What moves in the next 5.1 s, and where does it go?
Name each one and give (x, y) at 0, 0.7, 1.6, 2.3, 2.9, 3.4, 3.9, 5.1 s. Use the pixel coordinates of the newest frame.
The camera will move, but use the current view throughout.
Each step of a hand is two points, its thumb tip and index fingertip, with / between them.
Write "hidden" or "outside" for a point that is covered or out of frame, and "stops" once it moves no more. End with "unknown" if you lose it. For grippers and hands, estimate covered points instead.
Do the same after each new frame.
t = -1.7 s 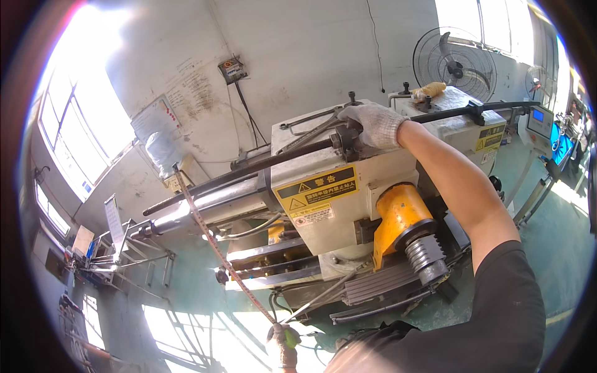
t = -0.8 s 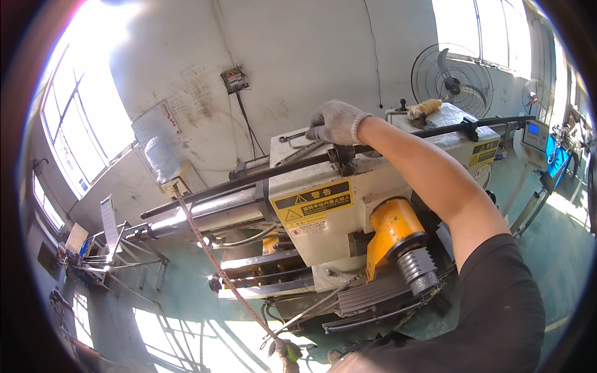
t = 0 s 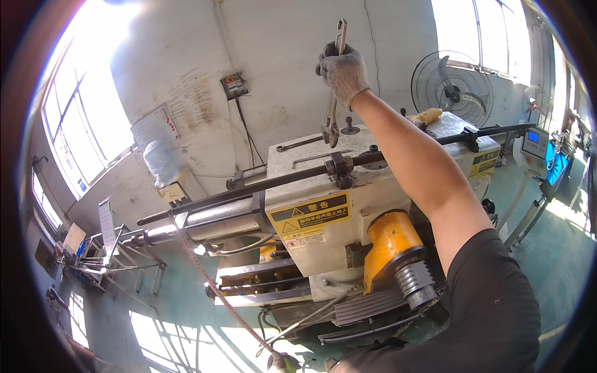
tape measure: (283, 361) (278, 362) (296, 355) (306, 361) (288, 361) (251, 349) (214, 332) (338, 350)
adjustable wrench: (334, 91) (331, 138) (358, 106) (370, 137) (363, 124) (359, 133) (330, 136) hidden
left hand: (271, 351)/(287, 358) (268, 352)/(280, 362) (288, 346)/(297, 351) (295, 351)/(306, 355) (285, 353)/(295, 361) (284, 355)/(293, 362) (286, 356)/(291, 363) (298, 349)/(297, 348)
right hand: (319, 61)/(323, 55) (308, 76)/(319, 93) outside/(402, 25) (376, 51)/(372, 82) (354, 39)/(353, 55) (293, 46)/(303, 69) (261, 155)/(272, 148) (488, 262)/(486, 260)

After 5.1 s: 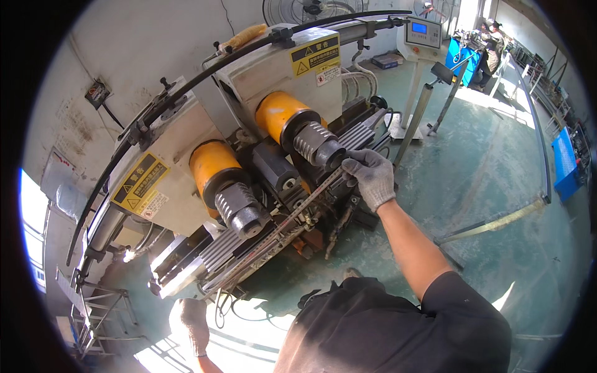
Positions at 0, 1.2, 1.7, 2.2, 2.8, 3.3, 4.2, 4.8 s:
tape measure: (203, 298) (181, 293) (183, 296) (204, 300) (304, 281) (318, 228) (305, 197) (311, 196)
left hand: (198, 307)/(197, 307) (188, 288)/(186, 296) (191, 291)/(188, 299) (210, 291)/(204, 300) (302, 278)/(294, 287) (311, 228)/(303, 236) (312, 189)/(300, 200) (306, 198)/(299, 206)
right hand: (346, 158)/(347, 157) (346, 155)/(345, 155) (346, 156)/(346, 155) (371, 173)/(368, 170) (440, 175)/(433, 186) (418, 135)/(413, 145) (405, 107)/(404, 115) (406, 107)/(405, 114)

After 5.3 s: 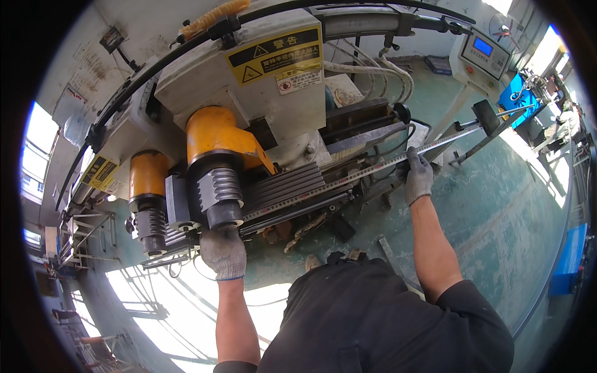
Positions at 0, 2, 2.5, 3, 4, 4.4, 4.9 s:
tape measure: (233, 226) (247, 241) (248, 275) (143, 242) hidden hidden hidden
silver hex key: hidden hidden (116, 110) (116, 110) (96, 86) (87, 73) (431, 207)
left hand: (230, 225)/(222, 227) (255, 242)/(245, 242) (243, 265)/(247, 267) (149, 231)/(145, 235) (140, 222)/(139, 232) (134, 227)/(140, 227) (269, 260)/(267, 267)
right hand: (412, 147)/(407, 156) (421, 143)/(410, 154) (293, 223)/(286, 208) (104, 96)/(102, 92) (124, 105)/(124, 101) (92, 68)/(94, 63) (414, 231)/(410, 227)

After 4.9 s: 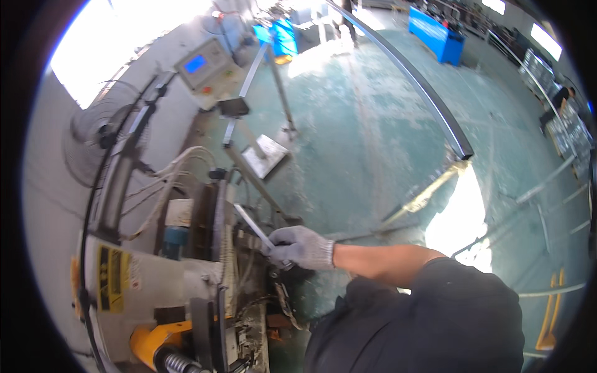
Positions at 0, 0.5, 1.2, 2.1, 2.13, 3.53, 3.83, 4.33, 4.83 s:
silver hex key: (255, 228) (413, 228) hidden (421, 164) (415, 154) (229, 118) (234, 124) (237, 123) (240, 123)
left hand: (247, 368)/(255, 371) (335, 237)/(332, 244) (383, 190)/(380, 194) (357, 142)/(356, 149) (349, 140)/(348, 147) (246, 110)/(241, 120) (247, 113)/(244, 117) (242, 111)/(241, 113) (244, 111)/(240, 112)
right hand: (269, 254)/(267, 254) (413, 245)/(412, 246) (415, 183)/(414, 177) (423, 170)/(418, 176) (416, 162)/(411, 168) (229, 116)/(231, 117) (235, 122)/(236, 121) (241, 120)/(241, 125) (247, 114)/(245, 118)

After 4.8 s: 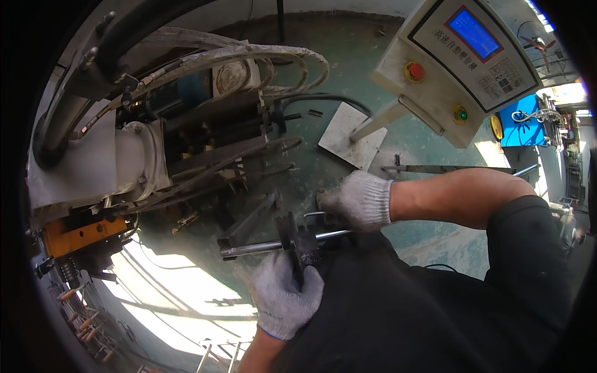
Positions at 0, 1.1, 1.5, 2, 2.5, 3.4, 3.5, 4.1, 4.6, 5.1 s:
tape measure: hidden hidden hidden hidden hidden (227, 325) (215, 315) (156, 319) (161, 321) (117, 312)
silver hex key: (315, 214) (289, 223) (278, 226) (274, 221) (284, 214) (302, 250) (302, 250) hidden hidden hidden
black metal stop block: (298, 242) (285, 246) (271, 249) (262, 250) (262, 248) (257, 265) stops
left hand: (303, 268)/(299, 263) (289, 275)/(281, 280) (271, 277)/(262, 282) (262, 276)/(255, 279) (260, 269)/(254, 269) (229, 324)/(225, 300) (227, 324)/(215, 300) (164, 324)/(155, 310) (166, 323)/(167, 314) (127, 308)/(127, 301)
right hand: (339, 220)/(335, 212) (274, 220)/(283, 211) (263, 221)/(269, 214) (270, 220)/(275, 214) (303, 215)/(306, 212) (240, 328)/(236, 311) (219, 323)/(221, 307) (154, 312)/(160, 304) (180, 320)/(185, 317) (217, 336)/(214, 322)

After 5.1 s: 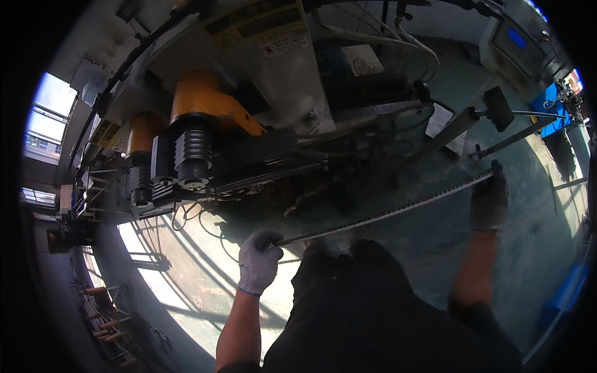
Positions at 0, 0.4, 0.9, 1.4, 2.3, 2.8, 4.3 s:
tape measure: (271, 245) (232, 217) (208, 195) (218, 187) (219, 190) (307, 238) (493, 113)
left hand: (279, 250)/(282, 238) (241, 218)/(239, 214) (210, 194)/(203, 194) (227, 178)/(214, 177) (228, 186)/(216, 184) (310, 233)/(307, 231) (507, 110)/(483, 112)
right hand: (494, 167)/(486, 160) (378, 173)/(364, 184) (432, 123)/(419, 132) (444, 122)/(434, 128) (437, 129)/(423, 134) (347, 200)/(345, 210) (498, 117)/(493, 118)

